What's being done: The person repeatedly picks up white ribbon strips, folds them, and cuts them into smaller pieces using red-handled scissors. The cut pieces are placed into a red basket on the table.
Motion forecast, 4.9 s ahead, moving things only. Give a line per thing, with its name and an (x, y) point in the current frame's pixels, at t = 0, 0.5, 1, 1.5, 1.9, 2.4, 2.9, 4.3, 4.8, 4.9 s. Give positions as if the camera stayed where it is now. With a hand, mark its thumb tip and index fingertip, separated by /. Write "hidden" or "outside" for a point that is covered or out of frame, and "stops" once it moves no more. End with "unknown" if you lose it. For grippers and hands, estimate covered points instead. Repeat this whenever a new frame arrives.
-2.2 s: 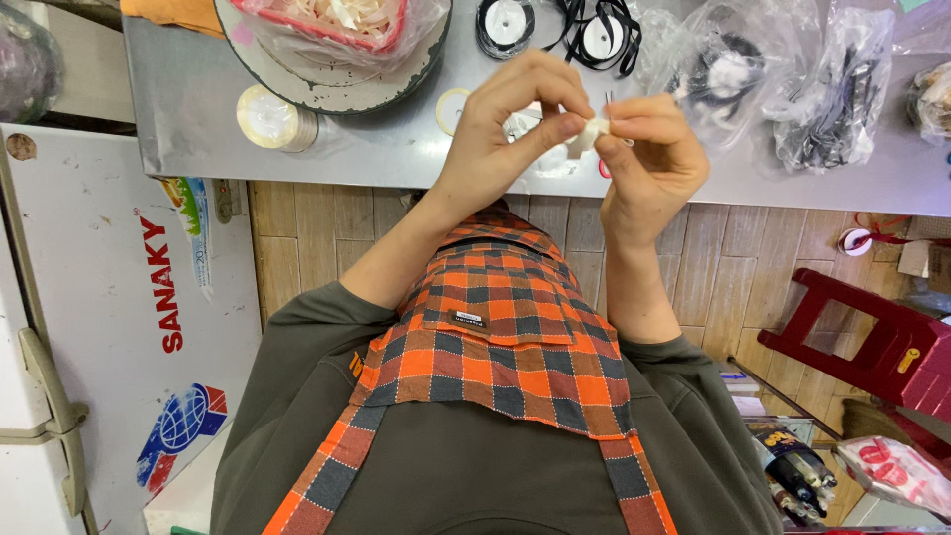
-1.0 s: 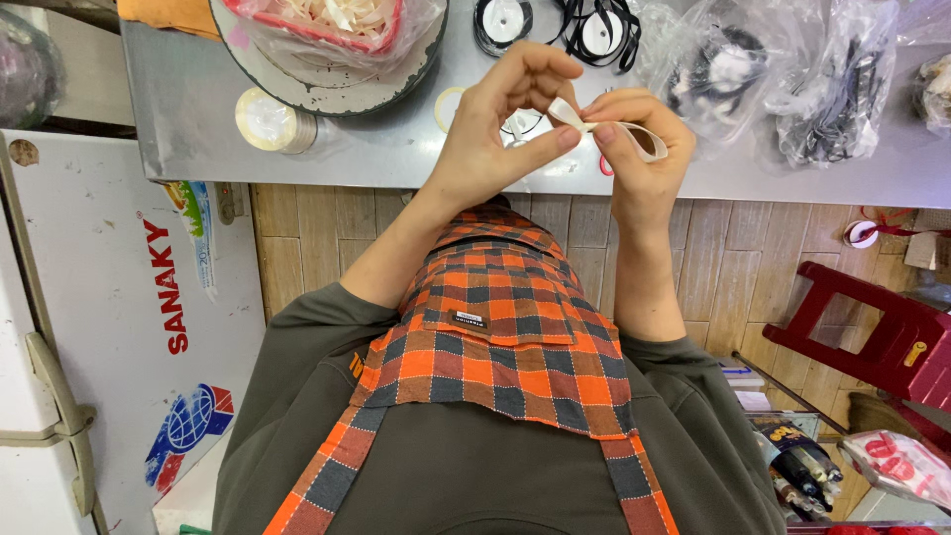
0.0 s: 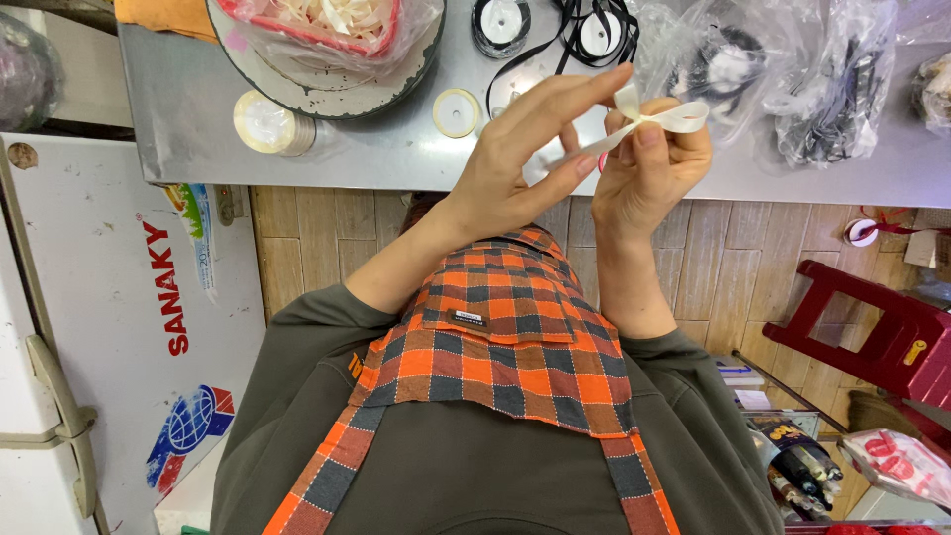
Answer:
white ribbon bow: (639, 120) (601, 135) (605, 134) (612, 123) (610, 126) (611, 128) (594, 122) (578, 126) (596, 115) (594, 107)
left hand: (593, 162)/(617, 82) (581, 120)/(585, 94) (585, 116)/(598, 95) (581, 109)/(571, 110) (586, 140)/(566, 81) (575, 144)/(598, 102) (581, 111)/(579, 98) (565, 104)/(544, 67) (582, 139)/(567, 71) (589, 141)/(566, 73)
right hand: (653, 127)/(647, 125) (599, 141)/(623, 135) (630, 120)/(639, 100) (649, 111)/(675, 140) (646, 94)/(680, 113) (638, 109)/(654, 103) (602, 108)/(619, 107) (587, 134)/(621, 108) (602, 117)/(609, 112) (599, 113)/(609, 106)

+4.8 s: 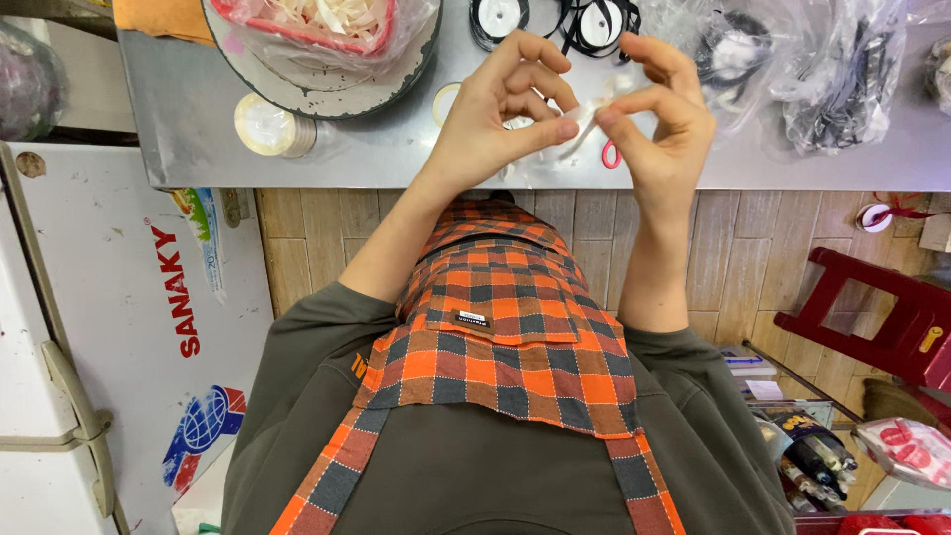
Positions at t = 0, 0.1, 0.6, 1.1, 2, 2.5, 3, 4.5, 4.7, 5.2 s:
white ribbon bow: (591, 111) (589, 103) (581, 112) (612, 109) (571, 50) (573, 77) (565, 89) hidden hidden hidden
red-handled scissors: (612, 147) (612, 147) (612, 147) (612, 147) (613, 131) (581, 165) (573, 168) (542, 119) stops
white ribbon strip: hidden hidden hidden hidden hidden hidden hidden (528, 101) (552, 105) (571, 137)
left hand: (577, 135)/(561, 68) (585, 138)/(560, 69) (577, 129)/(568, 60) (579, 149)/(585, 100) (554, 113)/(570, 74) (554, 133)/(574, 87) (546, 142)/(568, 99) (535, 78)/(518, 20) (557, 86)/(544, 28) (547, 104)/(540, 132)
right hand: (598, 113)/(605, 108) (595, 109)/(604, 101) (595, 125)/(598, 115) (620, 114)/(630, 106) (609, 153)/(625, 131) (582, 211)/(567, 156) (572, 210)/(560, 168) (566, 125)/(594, 100) (542, 130)/(562, 112) (608, 150)/(595, 130)

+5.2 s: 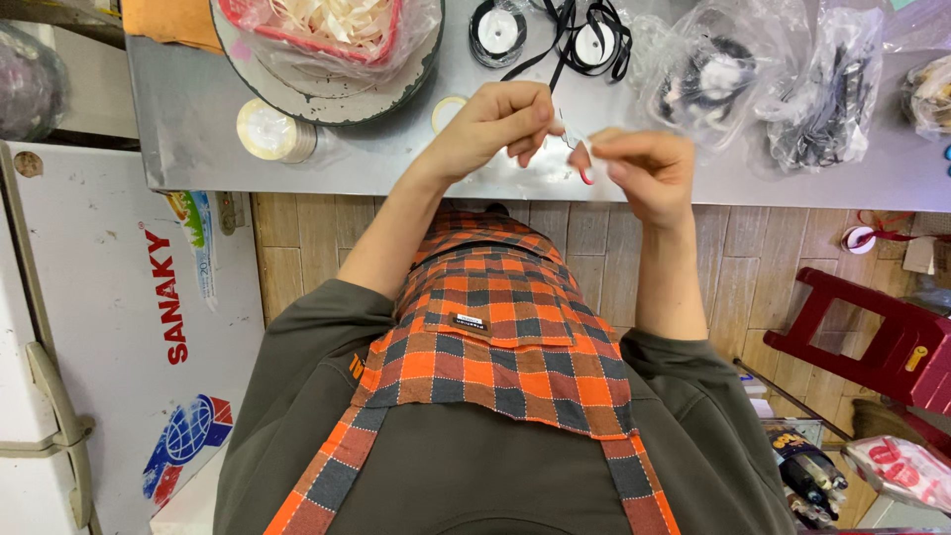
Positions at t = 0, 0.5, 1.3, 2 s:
white ribbon strip: (571, 141) (566, 155) (594, 138) (588, 136)
left hand: (548, 109)/(540, 137) (559, 137)/(546, 148) (520, 135)/(534, 145) (567, 152)/(573, 140)
right hand: (607, 154)/(594, 135) (585, 164)/(576, 165) (685, 155)/(653, 155) (600, 148)/(595, 146)

